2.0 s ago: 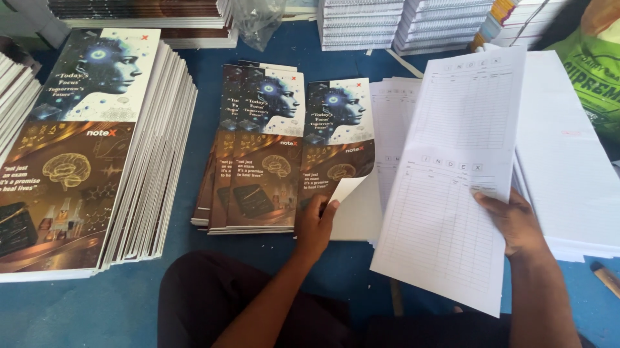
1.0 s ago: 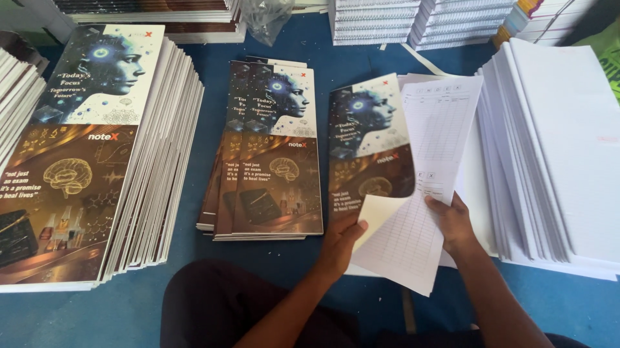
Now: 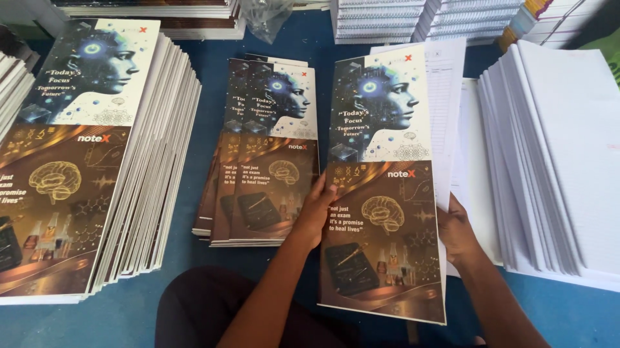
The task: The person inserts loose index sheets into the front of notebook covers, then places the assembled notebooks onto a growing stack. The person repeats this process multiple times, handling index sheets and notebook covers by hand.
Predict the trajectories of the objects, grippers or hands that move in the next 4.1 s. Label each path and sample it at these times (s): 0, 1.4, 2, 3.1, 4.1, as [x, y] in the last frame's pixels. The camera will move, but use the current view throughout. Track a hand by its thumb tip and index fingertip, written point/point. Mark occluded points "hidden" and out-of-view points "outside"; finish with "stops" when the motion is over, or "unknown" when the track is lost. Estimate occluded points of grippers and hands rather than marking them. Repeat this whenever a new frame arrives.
noteX printed notebook cover: [382, 174] [391, 178] [391, 174] [394, 174] [402, 189]
page bundle with index sheet: [443, 155] [448, 200] hidden hidden hidden
left hand: [334, 185]/[332, 171] [334, 186]/[337, 171] [338, 187]/[338, 173] [352, 184]/[338, 159] [368, 196]/[354, 170]
right hand: [426, 204]/[423, 189] [429, 212]/[426, 195] [422, 220]/[419, 206] [423, 224]/[418, 216] [442, 209]/[432, 206]

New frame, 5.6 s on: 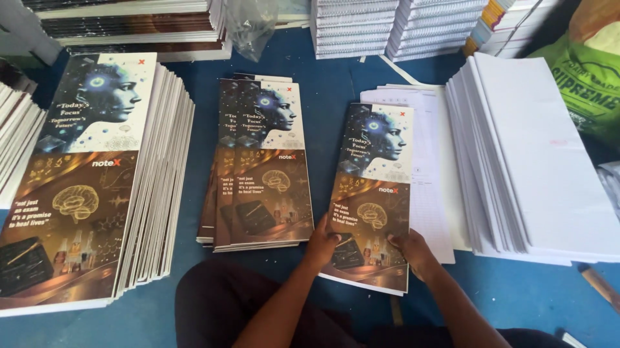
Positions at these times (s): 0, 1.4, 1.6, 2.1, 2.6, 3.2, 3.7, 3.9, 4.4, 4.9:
noteX printed notebook cover: [373, 190] [326, 165] [266, 142] [89, 160] [81, 183] [84, 181] [89, 178] [80, 171] stops
left hand: [338, 236]/[328, 212] [284, 212]/[272, 175] [217, 203]/[207, 156] [23, 234]/[14, 188] [17, 250]/[10, 220] [27, 241]/[28, 242] [24, 240]/outside [37, 232]/outside [221, 180]/[214, 156] [352, 229]/[357, 212]
right hand: [389, 237]/[389, 234] [344, 214]/[343, 206] [285, 197]/[287, 186] [112, 212]/[125, 199] [91, 230]/[122, 213] [99, 232]/[128, 228] [123, 227]/[143, 225] [168, 218]/[179, 202] [305, 207]/[308, 182] [400, 239]/[434, 227]

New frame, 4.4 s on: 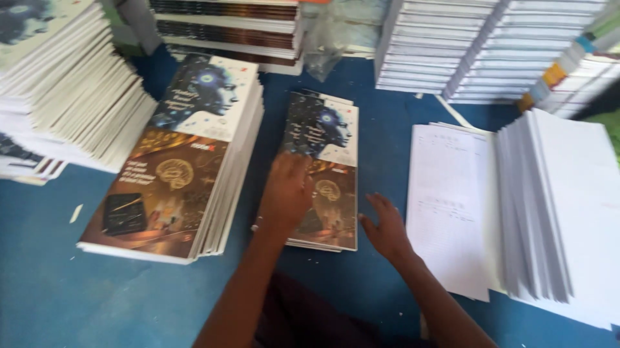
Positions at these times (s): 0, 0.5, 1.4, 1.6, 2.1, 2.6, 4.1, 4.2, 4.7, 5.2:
folded white index sheet: [449, 204] [449, 204] [439, 203] [440, 202] [423, 201] [407, 203] [411, 202] [409, 203] [400, 203] [406, 203]
left hand: [305, 178]/[305, 157] [397, 247]/[404, 232] [415, 272]/[421, 256] [426, 244]/[421, 239] [382, 217]/[377, 221] [351, 222]/[346, 204] [367, 219]/[372, 194] [359, 219]/[362, 196] [344, 219]/[337, 203] [392, 219]/[391, 206]
right hand: [362, 218]/[368, 195] [439, 267]/[474, 263] [447, 260]/[457, 258] [438, 256]/[446, 248] [420, 257]/[426, 245] [414, 270]/[427, 252] [416, 273]/[431, 255] [416, 272]/[430, 255] [415, 271]/[427, 256] [499, 239]/[514, 228]

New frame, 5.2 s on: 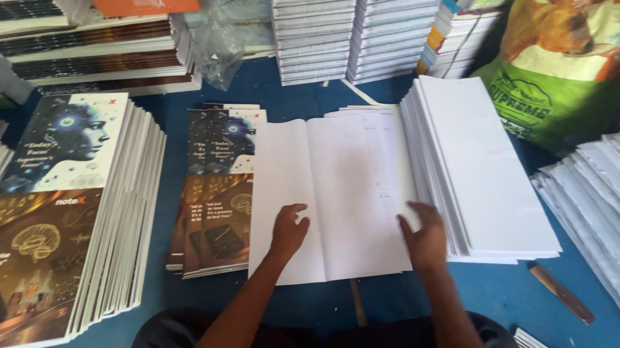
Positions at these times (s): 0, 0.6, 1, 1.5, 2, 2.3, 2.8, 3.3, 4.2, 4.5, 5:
folded bundle of ruled pages: [477, 159] [477, 159] [485, 163] [472, 168] [470, 168] [456, 175] [454, 176] [417, 176] [367, 200] [364, 190] [360, 197]
left hand: [307, 220]/[305, 207] [395, 230]/[392, 221] [403, 233]/[401, 228] [430, 223]/[435, 225] [443, 224]/[432, 212] [421, 228]/[417, 215] [409, 233]/[401, 214] [368, 233]/[367, 220] [339, 264]/[335, 251] [339, 249]/[338, 250] [340, 255]/[331, 253]
right hand: [400, 218]/[411, 205] [464, 233]/[470, 207] [468, 225]/[475, 203] [444, 215]/[445, 208] [483, 199]/[510, 207] [482, 201]/[499, 218] [472, 200]/[472, 199] [431, 191]/[434, 175] [387, 222]/[394, 215] [382, 214]/[387, 204] [381, 225]/[387, 224]

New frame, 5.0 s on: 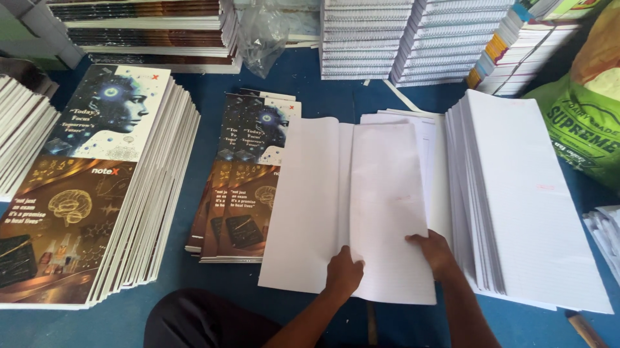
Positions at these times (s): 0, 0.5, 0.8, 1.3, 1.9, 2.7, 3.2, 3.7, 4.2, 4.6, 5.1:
folded white index sheet: [331, 203] [331, 203] [330, 202] [330, 203] [358, 206] [355, 192] [357, 188] [358, 186] [365, 185] [365, 185] [359, 190]
folded bundle of ruled pages: [389, 205] [385, 203] [382, 199] [383, 200] [397, 191] [403, 183] [402, 178] [401, 178] hidden hidden hidden
left hand: [362, 262]/[352, 258] [324, 249]/[319, 249] [290, 248]/[262, 231] [290, 225]/[287, 206] [348, 219]/[347, 212] [321, 187]/[321, 178] [329, 183]/[318, 167] [331, 182]/[320, 165] [329, 181]/[320, 164] [330, 180]/[321, 163] [328, 181]/[333, 183]
right hand: [409, 237]/[415, 237] [405, 237]/[410, 224] [403, 235]/[410, 221] [402, 235]/[410, 221] [391, 230]/[395, 219] [390, 224]/[388, 213] [389, 224]/[386, 213] [390, 224]/[387, 214] [385, 229]/[383, 217] [385, 229]/[384, 217] [382, 233]/[379, 221]

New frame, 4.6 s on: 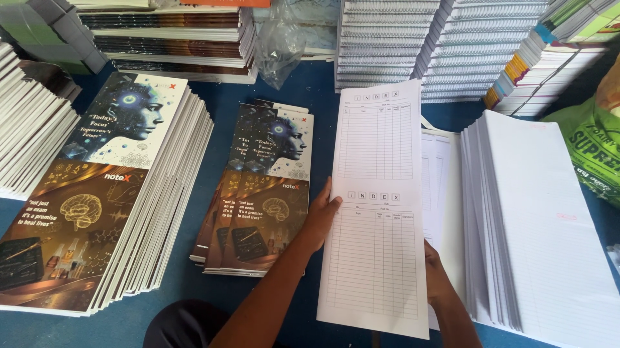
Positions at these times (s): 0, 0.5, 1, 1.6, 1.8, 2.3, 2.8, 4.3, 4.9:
folded white index sheet: [376, 200] [370, 204] [365, 205] [392, 204] [395, 205] [386, 209] [393, 230] stops
left hand: [341, 197]/[332, 179] [339, 197]/[344, 200] [341, 198]/[344, 197] [365, 199]/[369, 195] [365, 199]/[370, 194] [361, 200]/[364, 195] [354, 246]/[350, 229] [304, 253]/[292, 222] [299, 244]/[300, 218]
right hand: [396, 250]/[396, 237] [392, 255]/[390, 241] [389, 245]/[390, 244] [402, 240]/[388, 240] [432, 231]/[399, 226] [403, 237]/[407, 224] [410, 248]/[411, 244] [415, 251]/[420, 239] [415, 252]/[421, 241]

